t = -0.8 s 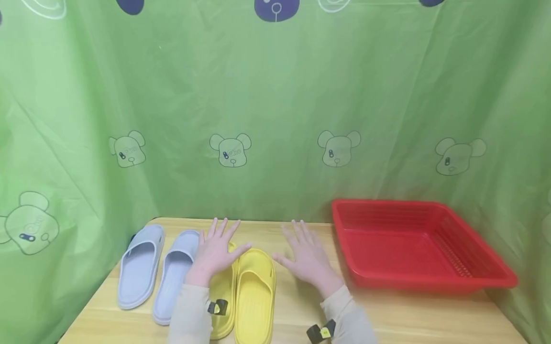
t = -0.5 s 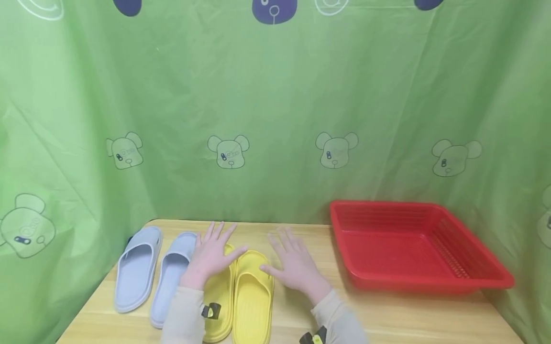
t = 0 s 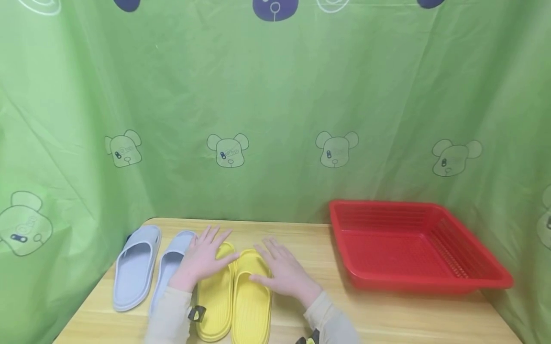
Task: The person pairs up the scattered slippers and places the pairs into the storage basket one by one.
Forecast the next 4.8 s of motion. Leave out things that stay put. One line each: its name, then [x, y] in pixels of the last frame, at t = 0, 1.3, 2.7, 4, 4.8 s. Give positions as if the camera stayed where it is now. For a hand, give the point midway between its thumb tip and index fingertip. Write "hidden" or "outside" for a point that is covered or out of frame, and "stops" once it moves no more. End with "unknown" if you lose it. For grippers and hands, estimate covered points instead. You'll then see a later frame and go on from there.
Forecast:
yellow slipper: [218, 290] [218, 290] [216, 287] [214, 272] [214, 263]
yellow slipper: [251, 299] [251, 300] [256, 294] [267, 280] [271, 266]
left hand: [249, 239] [245, 254] [244, 250] [236, 242] [227, 236]
right hand: [267, 258] [264, 265] [270, 258] [283, 246] [293, 238]

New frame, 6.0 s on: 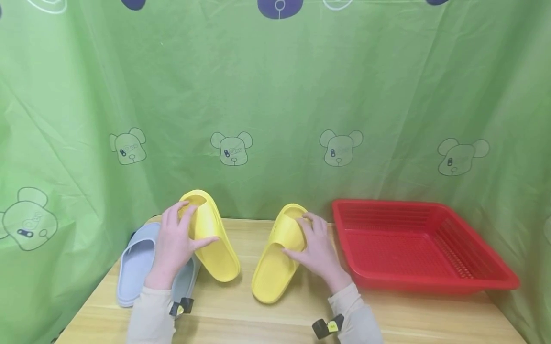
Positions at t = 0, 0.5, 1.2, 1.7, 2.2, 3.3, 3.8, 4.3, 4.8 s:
yellow slipper: [212, 236] [208, 234] [207, 231] [207, 229] [212, 229] [230, 235] [234, 236] stops
yellow slipper: [280, 253] [282, 250] [282, 244] [286, 238] [288, 237] [287, 232] stops
left hand: [222, 223] [214, 219] [205, 215] [202, 215] [205, 216] [218, 222] [221, 223] stops
right hand: [302, 234] [304, 231] [309, 227] [315, 223] [317, 222] [310, 224] [304, 227] stops

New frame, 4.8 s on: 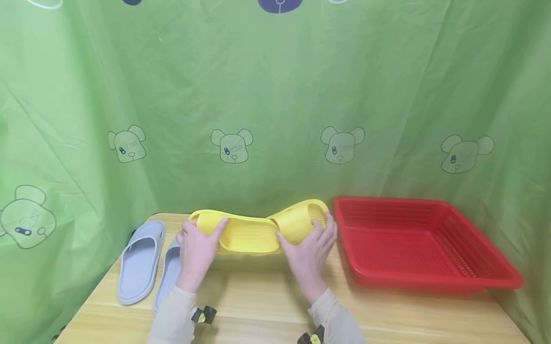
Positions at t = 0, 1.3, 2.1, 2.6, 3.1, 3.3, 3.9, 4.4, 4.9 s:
yellow slipper: [236, 233] [258, 249] [262, 241] [265, 238] [266, 239] [267, 239] [266, 239] [256, 231] [253, 234]
yellow slipper: [287, 229] [296, 236] [308, 233] [310, 232] [305, 234] [303, 234] [293, 230] [284, 221] [278, 232]
left hand: [226, 222] [261, 228] [266, 238] [260, 240] [261, 240] [263, 239] [262, 240] [251, 235] [246, 237]
right hand: [307, 226] [317, 225] [331, 220] [334, 220] [328, 219] [326, 218] [314, 221] [306, 217] [300, 230]

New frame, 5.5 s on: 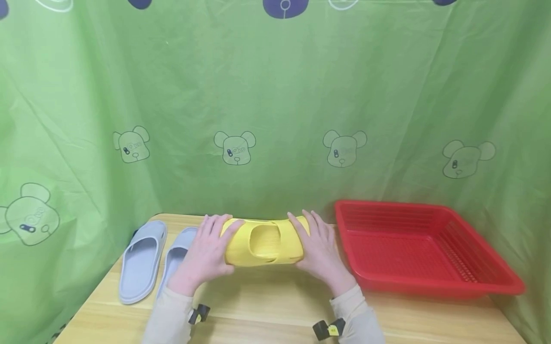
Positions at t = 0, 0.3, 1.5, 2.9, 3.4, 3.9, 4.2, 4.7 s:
yellow slipper: [259, 241] [261, 243] [260, 241] [268, 235] [279, 230] [296, 225] [307, 227] [329, 228]
yellow slipper: [284, 243] [285, 244] [284, 242] [296, 240] [309, 237] [326, 234] [338, 235] [360, 237]
left hand: [252, 242] [253, 243] [252, 243] [237, 226] [231, 226] [237, 229] [243, 231] [256, 234]
right hand: [305, 238] [306, 241] [304, 240] [316, 236] [329, 233] [345, 231] [356, 233] [376, 235]

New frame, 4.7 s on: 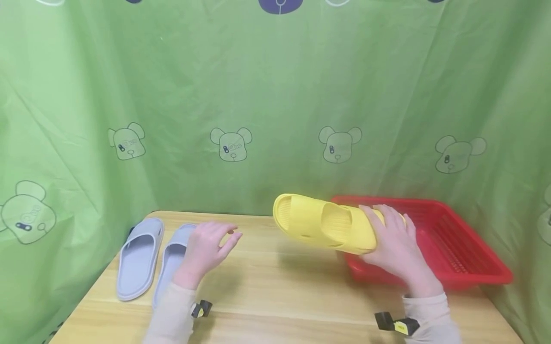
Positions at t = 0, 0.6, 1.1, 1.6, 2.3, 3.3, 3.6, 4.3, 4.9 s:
yellow slipper: [325, 223] [352, 220] [372, 213] [387, 208] [398, 209] [397, 214] [394, 215] [384, 219] [380, 221]
yellow slipper: [356, 231] [384, 229] [407, 222] [425, 218] [435, 216] [431, 215] [426, 215] [413, 217] [406, 219]
left hand: [254, 230] [277, 232] [295, 224] [318, 223] [348, 231] unknown
right hand: [371, 230] [402, 228] [424, 222] [442, 217] [452, 217] [451, 213] [447, 211] [435, 212] [428, 213]

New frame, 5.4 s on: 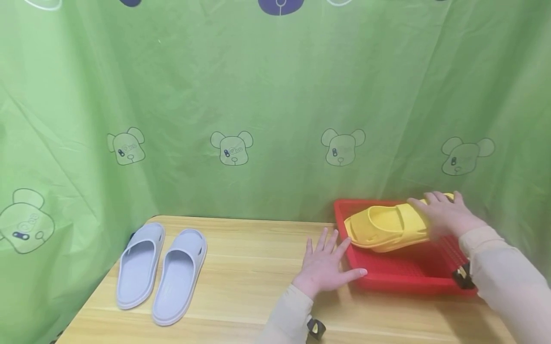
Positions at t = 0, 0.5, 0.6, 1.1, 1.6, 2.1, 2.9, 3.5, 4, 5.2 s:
yellow slipper: [411, 223] [411, 222] [411, 222] [412, 223] [412, 223] [413, 225] [414, 229] [415, 232] stops
right hand: [433, 216] [433, 215] [433, 215] [433, 215] [430, 215] [427, 216] [428, 226] [429, 229] [426, 227] [434, 208]

